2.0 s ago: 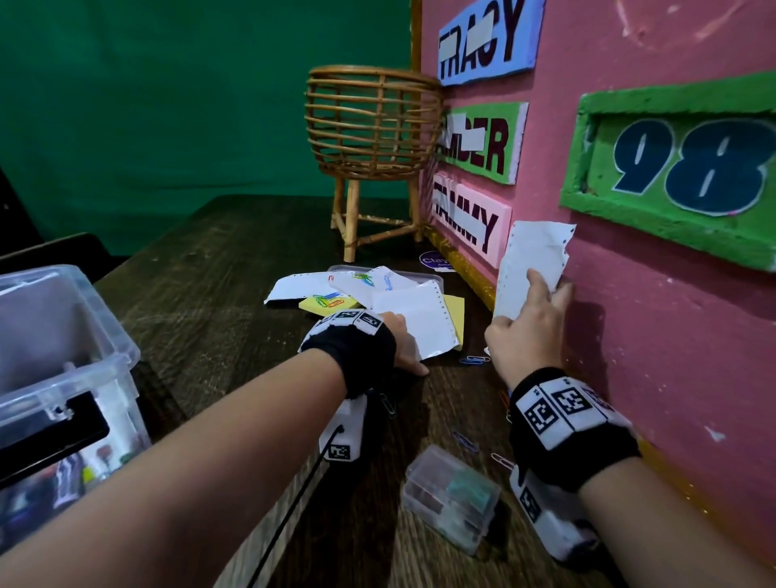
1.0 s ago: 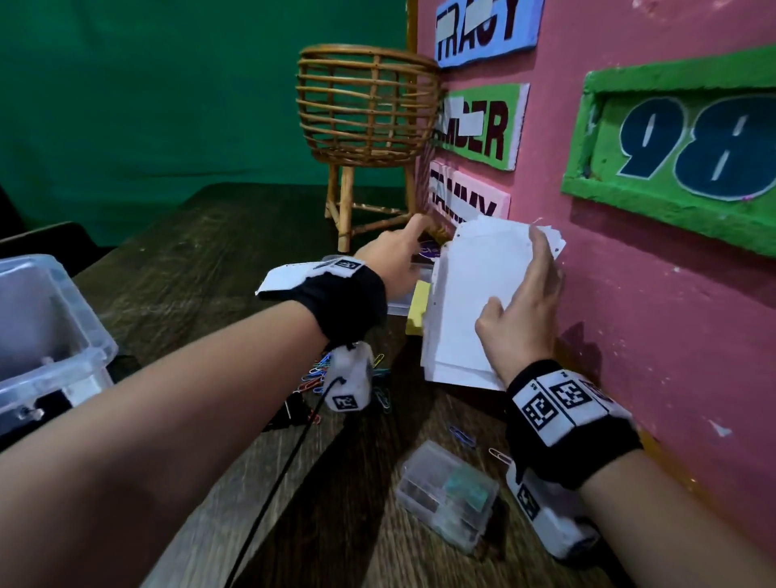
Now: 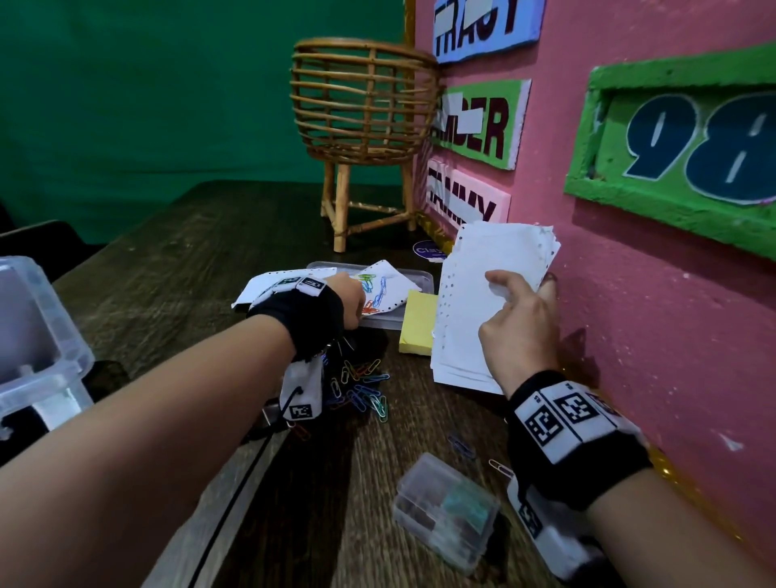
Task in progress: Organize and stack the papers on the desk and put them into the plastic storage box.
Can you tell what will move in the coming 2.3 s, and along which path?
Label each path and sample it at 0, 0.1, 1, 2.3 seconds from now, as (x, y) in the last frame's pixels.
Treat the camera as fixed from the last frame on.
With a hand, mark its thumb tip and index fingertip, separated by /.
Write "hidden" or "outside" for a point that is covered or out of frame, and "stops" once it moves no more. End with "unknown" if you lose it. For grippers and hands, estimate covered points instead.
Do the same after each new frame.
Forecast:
stack of white papers: (487, 301) (488, 302) (499, 285) (471, 296)
paper sheet with colorful drawing: (381, 289) (384, 294) (354, 222) hidden
white paper sheet with red mark: (257, 289) (257, 289) (257, 289) (327, 289)
left hand: (358, 319)/(353, 314) (362, 325)/(350, 323) (355, 173)/(349, 162) (317, 288)/(317, 289)
right hand: (514, 311)/(491, 269) (513, 311)/(495, 266) (506, 292)/(503, 258) (498, 300)/(469, 275)

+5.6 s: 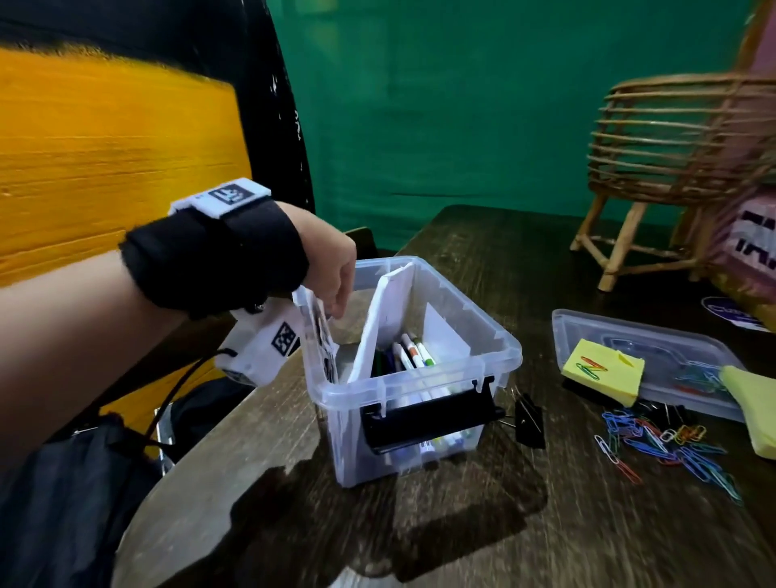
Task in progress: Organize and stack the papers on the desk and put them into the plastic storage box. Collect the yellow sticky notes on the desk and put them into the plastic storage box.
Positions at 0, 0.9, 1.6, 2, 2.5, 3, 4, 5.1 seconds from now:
small yellow sticky note pad: (603, 371) hidden (606, 368) (628, 366) (654, 347) (765, 330) hidden hidden
large yellow sticky note pad: (754, 406) (754, 406) outside (758, 407) (771, 390) outside hidden hidden

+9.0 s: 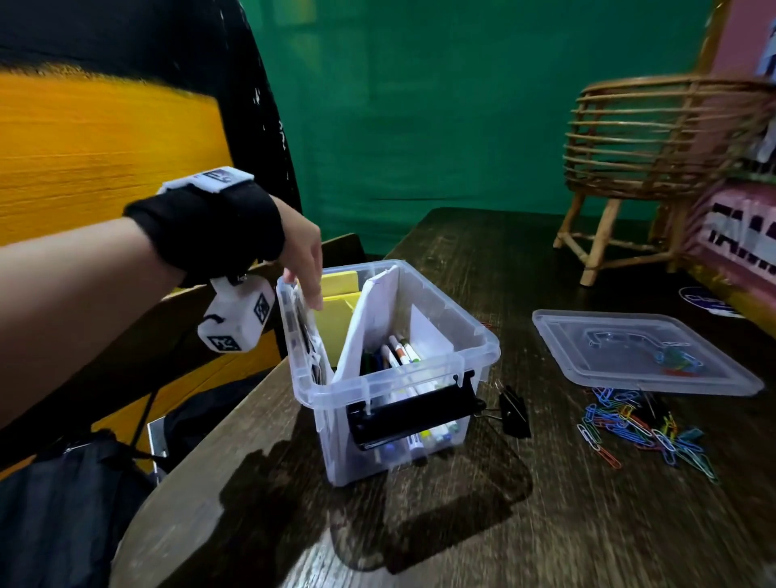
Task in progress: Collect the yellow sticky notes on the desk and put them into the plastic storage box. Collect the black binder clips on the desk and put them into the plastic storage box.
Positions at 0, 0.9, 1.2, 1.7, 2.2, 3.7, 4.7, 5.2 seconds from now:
black binder clip: (514, 412) (514, 412) (514, 412) hidden hidden (717, 428) (775, 398) hidden
black binder clip: (652, 407) (652, 407) (652, 407) (652, 407) (652, 407) hidden hidden (706, 438)

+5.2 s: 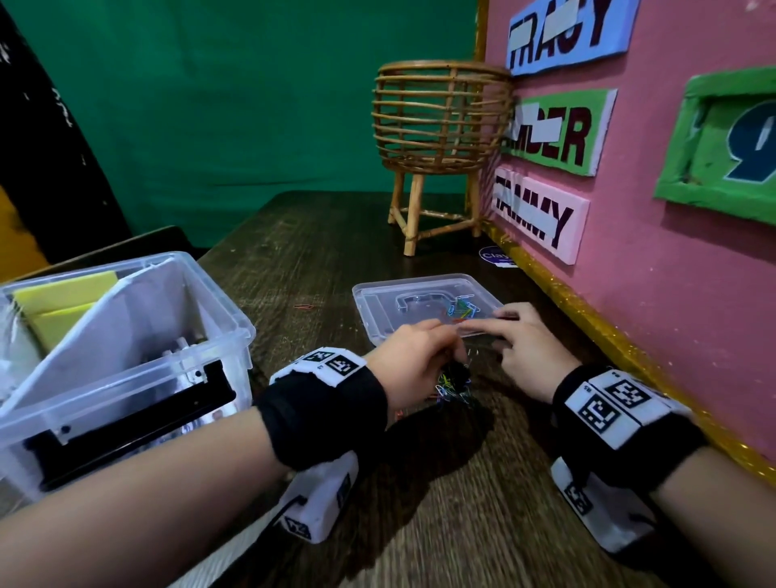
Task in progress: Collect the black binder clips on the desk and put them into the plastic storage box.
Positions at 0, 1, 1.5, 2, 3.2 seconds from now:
black binder clip: (457, 372) (475, 339) (450, 347) (461, 358) (467, 355)
left hand: (446, 349)/(461, 351) (451, 333)/(450, 332) (437, 319)/(440, 308) (465, 380)/(463, 336) (434, 344)/(446, 347)
right hand: (502, 347)/(455, 326) (457, 343)/(462, 397) (453, 357)/(453, 365) (464, 367)/(458, 370) (460, 299)/(433, 320)

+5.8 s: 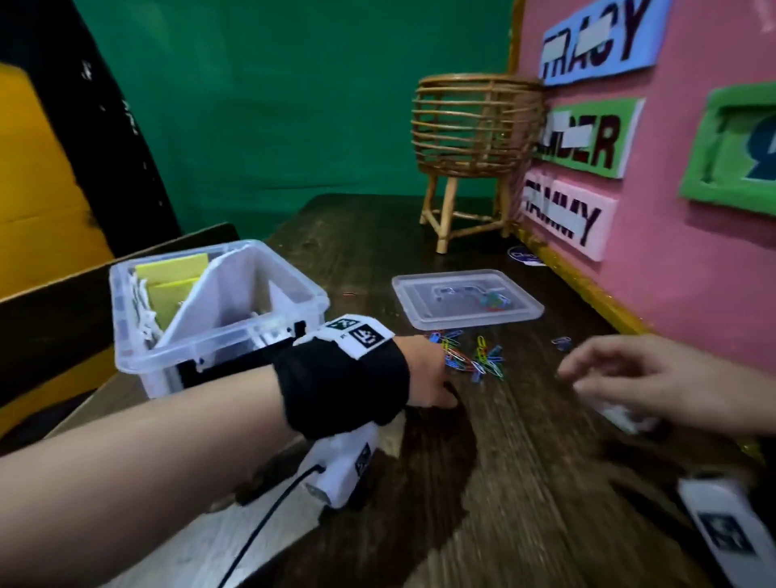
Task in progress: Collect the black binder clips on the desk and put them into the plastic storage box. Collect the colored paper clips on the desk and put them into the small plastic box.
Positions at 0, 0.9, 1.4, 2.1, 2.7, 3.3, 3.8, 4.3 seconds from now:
clear storage box lid: (466, 298) (469, 295) (450, 284) (501, 214) (501, 254) (500, 291) stops
small clear plastic box: (624, 416) (587, 363) (590, 337) (583, 346) (577, 348) (568, 351) (492, 352) (444, 318)
bunch of colored paper clips: (493, 299) (493, 299) (473, 315) (497, 353) stops

